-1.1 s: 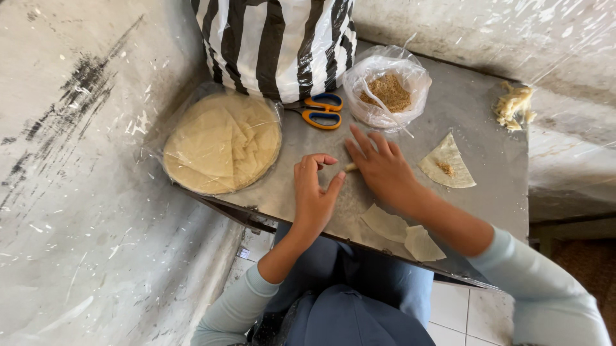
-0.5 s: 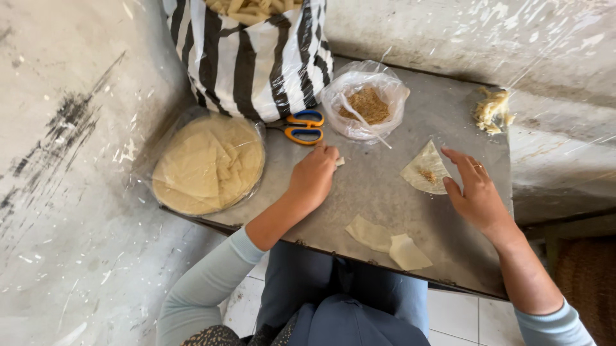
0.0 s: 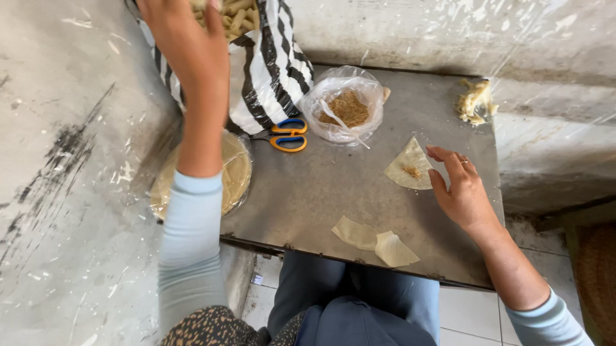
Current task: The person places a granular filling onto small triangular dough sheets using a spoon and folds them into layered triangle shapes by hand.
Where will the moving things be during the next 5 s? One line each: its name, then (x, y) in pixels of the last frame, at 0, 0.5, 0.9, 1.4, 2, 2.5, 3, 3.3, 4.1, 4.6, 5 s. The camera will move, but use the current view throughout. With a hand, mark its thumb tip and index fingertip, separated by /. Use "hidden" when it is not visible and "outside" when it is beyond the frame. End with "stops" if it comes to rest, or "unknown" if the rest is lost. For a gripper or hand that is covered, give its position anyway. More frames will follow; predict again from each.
triangular dough sheet with filling: (410, 168) (410, 168) (413, 166) (411, 164) (413, 154) (412, 156) (414, 157) (413, 154) (411, 162) (415, 147) (400, 138)
left hand: outside (395, 177)/(381, 164) (401, 175)/(392, 159) (400, 182)/(400, 163) (407, 170)/(399, 164) (404, 165)/(400, 160) (406, 160)/(397, 157) (402, 167)/(398, 163) (398, 149)/(392, 131) (395, 146)/(391, 132) (399, 140)/(402, 134)
right hand: (433, 172)/(432, 150) (436, 175)/(450, 170) (437, 170)/(444, 163) (425, 169)/(426, 156) (416, 168)/(418, 154) (422, 164)/(419, 159) (417, 163)/(428, 157) (417, 166)/(419, 160) (431, 186)/(417, 161) (427, 155)/(417, 127) (411, 141)/(415, 123)

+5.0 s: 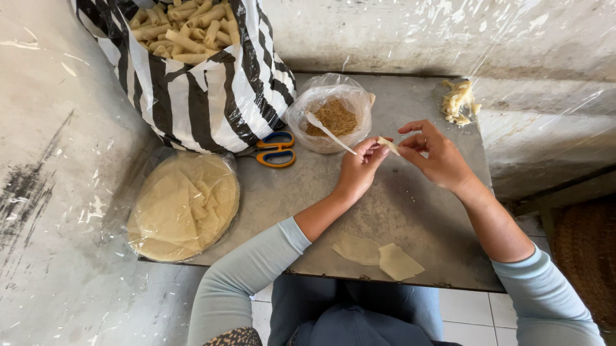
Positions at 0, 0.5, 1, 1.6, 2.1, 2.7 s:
triangular dough sheet with filling: (388, 145) (376, 161) hidden hidden hidden hidden
clear plastic bag of dough sheets: (184, 207) (184, 207) (184, 207) (184, 207) (170, 194) (170, 210)
left hand: (389, 149)/(391, 143) (378, 166)/(364, 148) unknown
right hand: (402, 150)/(404, 132) (400, 140)/(402, 118) (385, 155)/(382, 135) (348, 172)/(342, 163) (234, 223)/(226, 219) (238, 231)/(248, 223)

